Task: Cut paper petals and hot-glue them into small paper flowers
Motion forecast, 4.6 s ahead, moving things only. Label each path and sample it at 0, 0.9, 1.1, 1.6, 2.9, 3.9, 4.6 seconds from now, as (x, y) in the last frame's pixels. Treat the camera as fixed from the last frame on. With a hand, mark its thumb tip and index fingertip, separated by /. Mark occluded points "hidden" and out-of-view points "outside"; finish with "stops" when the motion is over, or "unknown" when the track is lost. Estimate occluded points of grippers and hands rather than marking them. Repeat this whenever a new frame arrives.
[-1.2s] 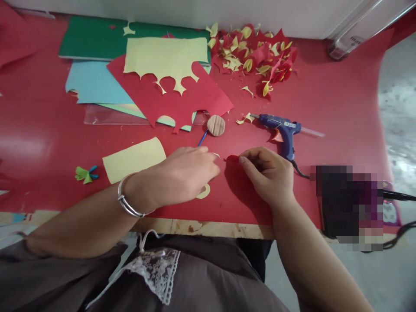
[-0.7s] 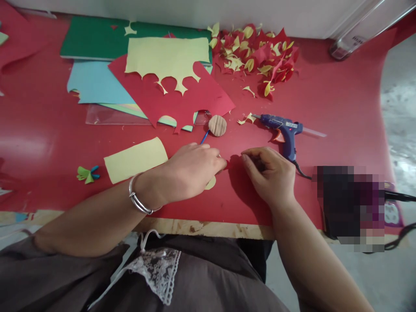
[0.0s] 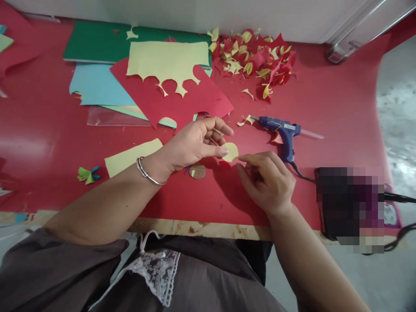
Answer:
small round yellow paper petal: (229, 152) (233, 163) (233, 161) (231, 161) (230, 144) (231, 146) (232, 150)
left hand: (227, 153)/(230, 138) (235, 168)/(242, 154) (230, 162)/(242, 154) (230, 163)/(240, 152) (238, 149)/(229, 136) (241, 149)/(226, 144) (236, 150)/(232, 148)
right hand: (241, 165)/(236, 161) (244, 163)/(242, 166) (244, 163)/(242, 165) (242, 164)/(242, 167) (233, 147)/(239, 152) (242, 150)/(239, 150) (236, 152)/(234, 154)

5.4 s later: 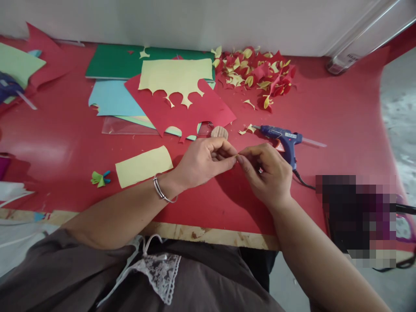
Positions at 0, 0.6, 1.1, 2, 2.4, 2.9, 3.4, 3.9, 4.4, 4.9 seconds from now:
left hand: (241, 163)/(235, 160) (241, 157)/(235, 158) (239, 152)/(232, 152) (234, 163)/(237, 161) (232, 160)/(235, 161) (234, 161)/(233, 159) (238, 161)/(235, 157) (240, 157)/(238, 154) (225, 171)/(228, 171) (227, 158)/(229, 158)
right hand: (239, 158)/(240, 159) (239, 156)/(240, 160) (237, 161)/(238, 158) (237, 162)/(240, 164) (235, 161)/(242, 164) (236, 160)/(241, 164) (238, 158)/(243, 165) (239, 158)/(243, 164) (245, 155)/(249, 162) (244, 159)/(246, 163)

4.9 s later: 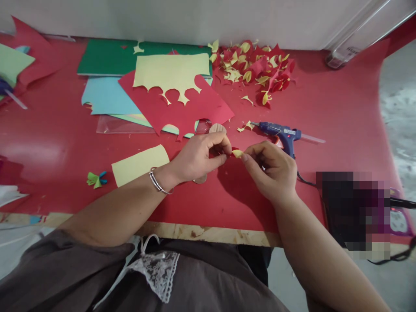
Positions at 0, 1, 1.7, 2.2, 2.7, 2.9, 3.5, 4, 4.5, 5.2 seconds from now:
small red paper petal: (235, 149) (233, 152) (235, 148) (236, 147) (236, 147) (235, 147) (233, 147) (238, 149) (227, 141) (227, 132)
small round yellow paper petal: (237, 153) (232, 157) (234, 154) (234, 154) (238, 150) (238, 150) (234, 153) (236, 154) (231, 146) (227, 141)
left hand: (226, 156)/(227, 156) (234, 153)/(225, 149) (232, 149)/(222, 149) (235, 150)/(221, 151) (238, 156)/(226, 142) (241, 157)/(226, 141) (236, 150)/(223, 138) (233, 151)/(234, 148) (228, 146)/(227, 139) (223, 140)/(222, 134)
right hand: (243, 156)/(245, 161) (237, 160)/(237, 159) (240, 155)/(241, 156) (236, 157)/(239, 159) (237, 154)/(240, 159) (238, 154)/(241, 157) (241, 153)/(240, 153) (248, 147)/(246, 156) (281, 138)/(284, 142) (274, 146)/(293, 143)

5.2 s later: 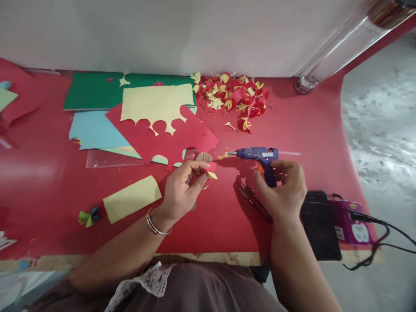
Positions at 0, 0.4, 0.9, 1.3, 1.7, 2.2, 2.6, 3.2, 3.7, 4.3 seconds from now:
small red paper petal: (212, 167) (210, 166) (211, 162) (206, 160) (212, 166) (213, 163) (212, 172) (208, 167) stops
small round yellow paper petal: (212, 175) (210, 173) (210, 168) (206, 167) (211, 171) (212, 169) (212, 177) (212, 173) stops
blue hot glue gun: (261, 156) (256, 159) (253, 160) (253, 160) (252, 159) (250, 159) (253, 158) (249, 161) stops
left hand: (208, 174)/(207, 169) (208, 172)/(205, 166) (213, 168)/(203, 163) (208, 166)/(197, 159) (215, 170)/(203, 162) (216, 167)/(204, 160) (212, 175)/(202, 165) (208, 173)/(199, 164) (209, 172)/(200, 166) (207, 172)/(203, 164)
right hand: (256, 172)/(271, 169) (253, 175)/(266, 171) (250, 176)/(262, 172) (251, 175)/(263, 172) (250, 175)/(262, 172) (248, 176)/(261, 172) (250, 175)/(263, 171) (246, 176)/(260, 173) stops

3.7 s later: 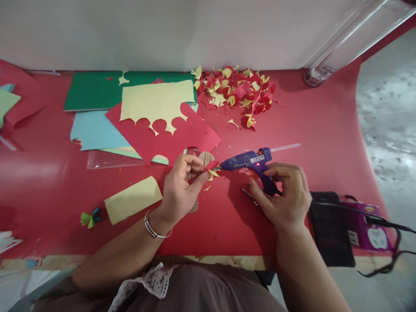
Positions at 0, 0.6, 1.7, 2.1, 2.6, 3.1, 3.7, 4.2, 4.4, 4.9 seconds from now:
small red paper petal: (211, 166) (210, 165) (210, 166) (209, 167) (209, 168) (208, 167) (218, 175) (225, 193) stops
small round yellow paper petal: (213, 172) (213, 173) (211, 172) (210, 172) (210, 171) (209, 171) (218, 181) (227, 188) stops
blue hot glue gun: (252, 161) (252, 161) (252, 160) (252, 161) (252, 160) (260, 155) (265, 155) stops
left hand: (210, 173)/(201, 167) (208, 172)/(204, 164) (208, 171)/(207, 166) (207, 170)/(206, 168) (210, 169)/(207, 168) (212, 172)/(204, 169) (220, 180)/(212, 178) (227, 186)/(224, 186) (226, 186)/(226, 186) (223, 193)/(229, 191)
right hand: (251, 178)/(265, 176) (252, 177)/(266, 177) (254, 177)/(264, 179) (255, 178)/(264, 178) (254, 177)/(265, 179) (260, 172)/(271, 173) (251, 178)/(255, 175) (232, 186)/(234, 188) stops

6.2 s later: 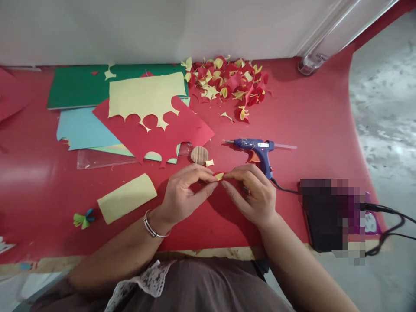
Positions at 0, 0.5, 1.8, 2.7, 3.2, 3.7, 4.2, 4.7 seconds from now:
small red paper petal: (218, 179) (215, 173) (148, 143) (205, 192) stops
small round yellow paper petal: (219, 176) (217, 173) (149, 140) (207, 192) stops
small metal snips: hidden hidden hidden (251, 195) (252, 194) (257, 197) (221, 217) (218, 218)
small yellow paper rectangle: (127, 198) (127, 198) (127, 198) (127, 198) (129, 209) (157, 213) (185, 216) (185, 220)
left hand: (218, 182)/(218, 185) (213, 176)/(204, 167) (149, 147)/(134, 146) (176, 185)/(180, 180) (140, 190)/(133, 189) (177, 198)/(173, 182) (200, 210)/(189, 198) (205, 213)/(194, 203)
right hand: (226, 181)/(223, 182) (232, 177)/(233, 166) (229, 179)/(230, 184) (258, 198)/(257, 195) (252, 199)/(255, 195) (256, 210)/(257, 202) (223, 223)/(221, 213) (222, 225)/(218, 217)

